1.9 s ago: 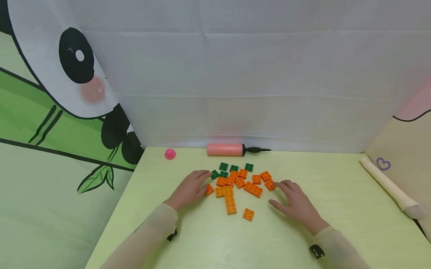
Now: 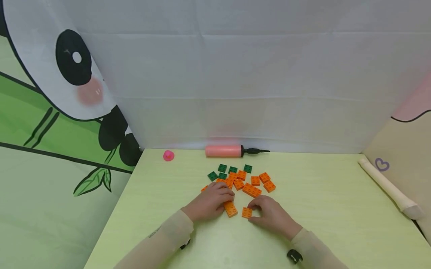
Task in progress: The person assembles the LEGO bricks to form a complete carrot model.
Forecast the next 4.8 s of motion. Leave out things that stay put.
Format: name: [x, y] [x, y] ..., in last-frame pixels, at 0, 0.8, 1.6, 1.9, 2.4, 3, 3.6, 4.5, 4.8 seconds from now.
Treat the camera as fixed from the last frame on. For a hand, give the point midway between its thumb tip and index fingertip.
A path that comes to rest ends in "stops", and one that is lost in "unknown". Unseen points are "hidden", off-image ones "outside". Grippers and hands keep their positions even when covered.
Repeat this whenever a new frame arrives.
long yellow-orange brick: [230, 208] [235, 205] [241, 205] [242, 205] stops
left hand: [224, 202] [229, 206] [234, 206] [236, 207] stops

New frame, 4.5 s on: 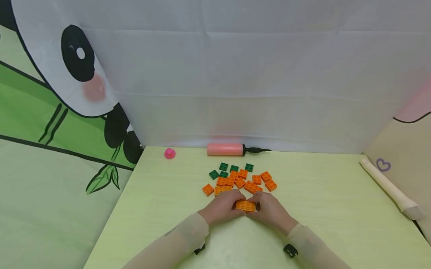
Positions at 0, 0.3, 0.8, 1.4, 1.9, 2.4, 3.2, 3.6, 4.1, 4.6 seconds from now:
long orange brick: [253, 188] [253, 188] [253, 188] [253, 188] [252, 188] [254, 189] [259, 198] [257, 204] stops
right hand: [240, 208] [239, 209] [246, 194] [245, 187] [244, 188] [245, 188] [248, 199] [247, 205] [244, 206] [242, 206]

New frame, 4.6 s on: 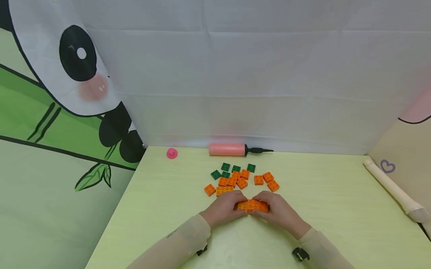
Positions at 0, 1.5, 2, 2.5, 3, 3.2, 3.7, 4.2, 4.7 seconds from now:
long yellow-orange brick: [225, 190] [225, 190] [225, 190] [226, 191] [228, 192] [228, 193] [229, 194] [233, 195] [237, 202]
left hand: [242, 206] [241, 207] [231, 201] [222, 191] [222, 192] [223, 193] [225, 193] [229, 195] [234, 202]

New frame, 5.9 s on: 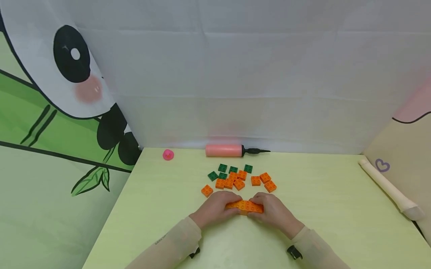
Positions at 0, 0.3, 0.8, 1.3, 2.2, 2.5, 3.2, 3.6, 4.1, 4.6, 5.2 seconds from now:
small orange square brick: [207, 191] [207, 191] [207, 191] [207, 191] [207, 191] [207, 192] [217, 192] [227, 199] [230, 200] stops
left hand: [236, 204] [237, 204] [236, 205] [237, 205] [210, 190] [202, 192] [215, 193] [225, 199] [228, 201] stops

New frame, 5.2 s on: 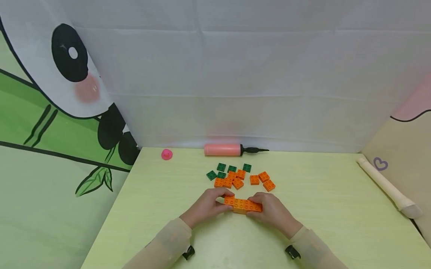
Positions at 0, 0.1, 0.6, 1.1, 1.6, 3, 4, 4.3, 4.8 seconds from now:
small orange square brick: [269, 185] [269, 185] [269, 185] [269, 185] [269, 185] [269, 184] [272, 185] [268, 188] [262, 195]
right hand: [241, 206] [241, 206] [241, 206] [241, 206] [241, 206] [260, 182] [263, 185] [258, 188] [252, 196]

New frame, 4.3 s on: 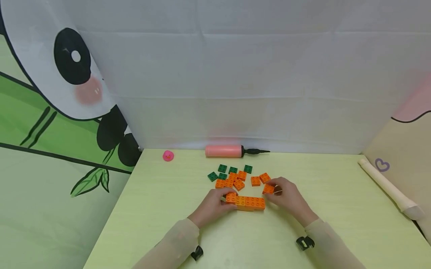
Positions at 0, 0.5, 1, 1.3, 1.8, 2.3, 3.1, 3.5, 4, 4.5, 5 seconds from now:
small orange square brick: [269, 189] [263, 196] [262, 200] stops
right hand: [259, 189] [253, 198] [251, 201] [251, 201] [251, 201] [250, 201] [250, 199] [258, 180] [259, 179] [259, 180] [262, 182]

